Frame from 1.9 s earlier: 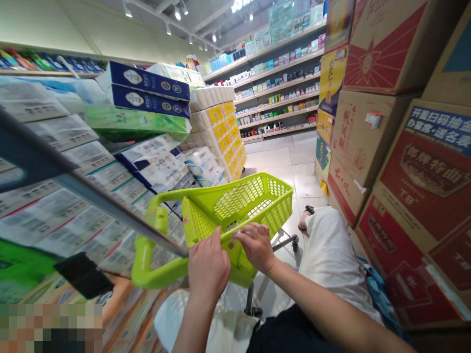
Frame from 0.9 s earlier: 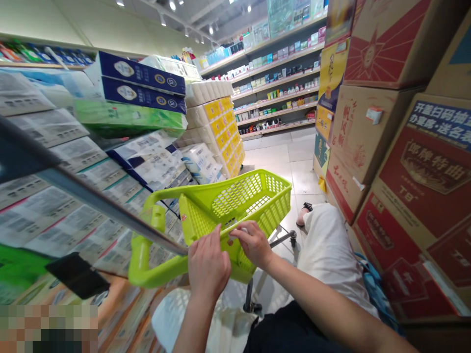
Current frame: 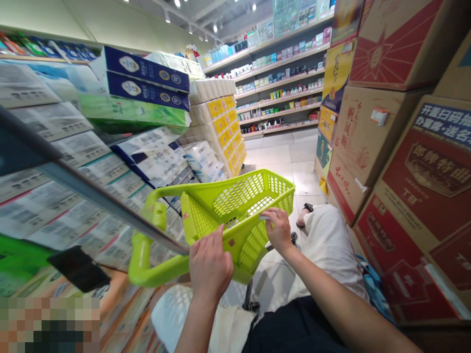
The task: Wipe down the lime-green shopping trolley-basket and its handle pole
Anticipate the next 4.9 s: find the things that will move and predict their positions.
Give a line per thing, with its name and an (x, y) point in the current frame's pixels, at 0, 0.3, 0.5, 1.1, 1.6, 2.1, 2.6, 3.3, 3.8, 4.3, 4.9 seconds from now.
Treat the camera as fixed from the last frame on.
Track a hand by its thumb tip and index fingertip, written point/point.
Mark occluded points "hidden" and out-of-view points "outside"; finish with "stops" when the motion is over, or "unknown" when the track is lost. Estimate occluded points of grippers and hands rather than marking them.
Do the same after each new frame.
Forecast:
small white wipe: (266, 217) (239, 246) (238, 244) (231, 247) (234, 249) (250, 237) (249, 236) (236, 233) (231, 235) (234, 233) (238, 230)
right hand: (267, 219)/(259, 216) (244, 244)/(237, 246) (244, 242)/(235, 243) (235, 247)/(226, 245) (233, 255)/(228, 259) (249, 244)/(243, 249) (253, 243)/(242, 243) (240, 236)/(229, 229) (237, 237)/(229, 230) (239, 234)/(232, 231) (242, 232)/(236, 229)

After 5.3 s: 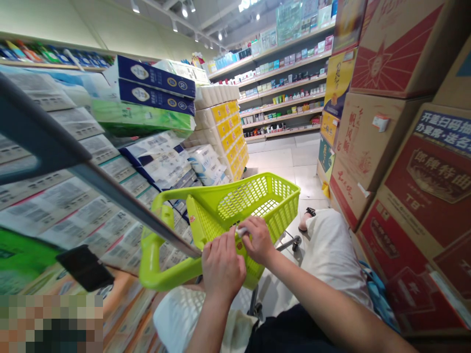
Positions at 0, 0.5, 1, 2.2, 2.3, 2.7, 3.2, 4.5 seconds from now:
small white wipe: (242, 231) (240, 228) (250, 223) (266, 222) (247, 228) (281, 221) (249, 230) (247, 232)
left hand: (232, 254)/(235, 227) (229, 251)/(233, 226) (217, 246)/(223, 229) (238, 246)/(239, 225) (237, 247)/(239, 225) (236, 248)/(238, 227) (234, 249)/(236, 229) (235, 250)/(235, 232)
right hand: (247, 231)/(241, 230) (244, 228)/(240, 227) (250, 223)/(247, 223) (268, 226)/(262, 220) (253, 232)/(247, 225) (282, 223)/(275, 218) (255, 233)/(248, 228) (251, 235)/(246, 230)

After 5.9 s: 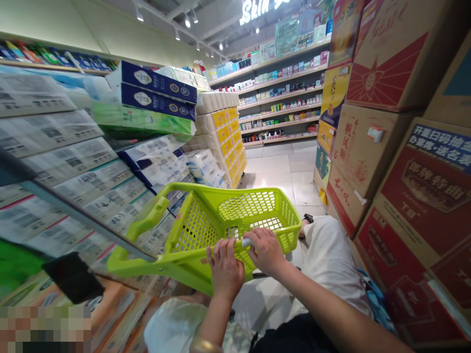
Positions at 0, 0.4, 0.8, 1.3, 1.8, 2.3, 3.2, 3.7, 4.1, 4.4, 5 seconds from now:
lime-green shopping trolley: (229, 227) (229, 227) (229, 228) (229, 228) (229, 229) (229, 228) (232, 230) (229, 222) (230, 217) stops
small white wipe: (247, 242) (258, 237) (269, 235) (261, 238) (244, 244) (249, 244) (270, 232) (253, 228) stops
left hand: (234, 260)/(235, 240) (236, 259)/(236, 240) (235, 260)/(236, 241) (234, 261)/(236, 241) (235, 261)/(235, 241) (238, 261)/(239, 241) (238, 260)/(239, 237) (234, 252)/(235, 228) (232, 245)/(234, 223) stops
right hand: (254, 246)/(246, 239) (262, 243)/(255, 235) (272, 239)/(264, 233) (265, 241)/(258, 236) (250, 247)/(243, 241) (253, 246)/(247, 240) (271, 235)/(265, 230) (259, 231)/(252, 226) (254, 225)/(250, 221) stops

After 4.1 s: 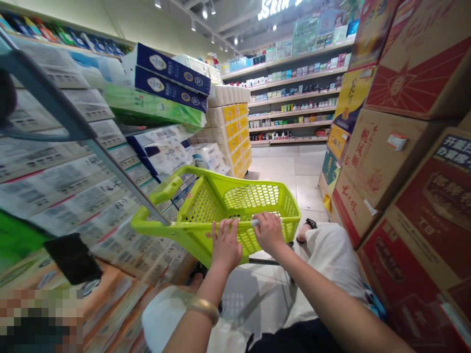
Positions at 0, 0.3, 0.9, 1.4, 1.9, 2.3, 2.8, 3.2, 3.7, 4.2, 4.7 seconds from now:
small white wipe: (255, 223) (258, 222) (256, 224) (244, 226) (257, 223) (273, 221) (252, 226) (258, 223) (280, 221) (270, 224) (250, 227)
right hand: (258, 224)/(254, 220) (262, 225)/(256, 220) (260, 227)/(253, 221) (250, 229)/(243, 223) (261, 225)/(254, 220) (274, 225)/(268, 219) (257, 228)/(250, 223) (261, 227)/(255, 221) (280, 223)/(275, 219) (272, 226)/(266, 222) (255, 229)/(248, 225)

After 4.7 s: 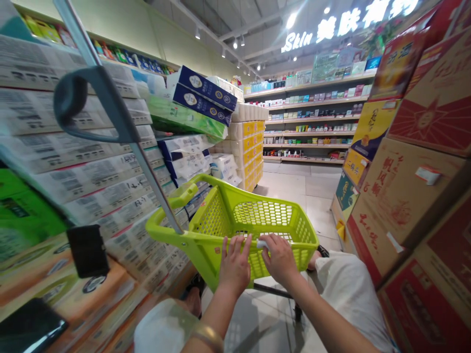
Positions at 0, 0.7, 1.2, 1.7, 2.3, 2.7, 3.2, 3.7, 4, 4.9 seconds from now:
small white wipe: (262, 244) (278, 245) (262, 246) (262, 245) (265, 245) (293, 243) (277, 245) (260, 244) (299, 243) (267, 247)
right hand: (267, 247)/(261, 242) (281, 249)/(274, 242) (269, 249)/(261, 243) (270, 249)/(262, 242) (271, 249)/(264, 243) (294, 247)/(288, 242) (281, 249)/(274, 242) (265, 249)/(258, 242) (298, 247)/(292, 242) (271, 250)/(265, 244)

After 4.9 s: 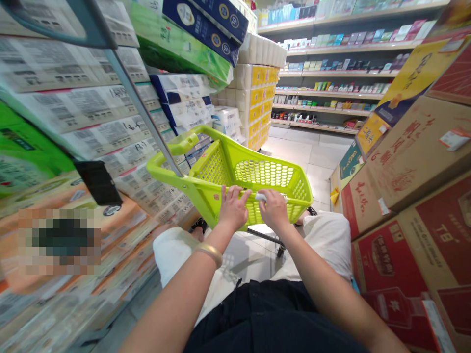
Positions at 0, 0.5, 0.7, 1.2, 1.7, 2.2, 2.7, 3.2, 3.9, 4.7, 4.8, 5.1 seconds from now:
lime-green shopping trolley: (241, 185) (243, 187) (247, 188) (253, 181) (256, 180) (255, 178) (254, 177) (254, 176) stops
small white wipe: (261, 197) (286, 201) (290, 204) (275, 212) (261, 219) (246, 211) (254, 209) (259, 206) (245, 208) (267, 205) (274, 201) (252, 204)
left hand: (243, 208)/(251, 191) (245, 209)/(253, 193) (246, 209)/(254, 194) (239, 194)/(245, 184) (251, 215)/(257, 203) (245, 216)/(244, 206) (242, 215)/(240, 205) (244, 213)/(243, 203) stops
right hand: (264, 200)/(260, 195) (287, 201)/(282, 199) (290, 205)/(285, 203) (279, 218)/(272, 208) (269, 223)/(258, 216) (253, 215)/(245, 207) (260, 214)/(253, 206) (263, 211)/(256, 204) (251, 212)/(244, 208) (270, 209)/(263, 203) (277, 206)/(271, 200) (257, 209)/(251, 204)

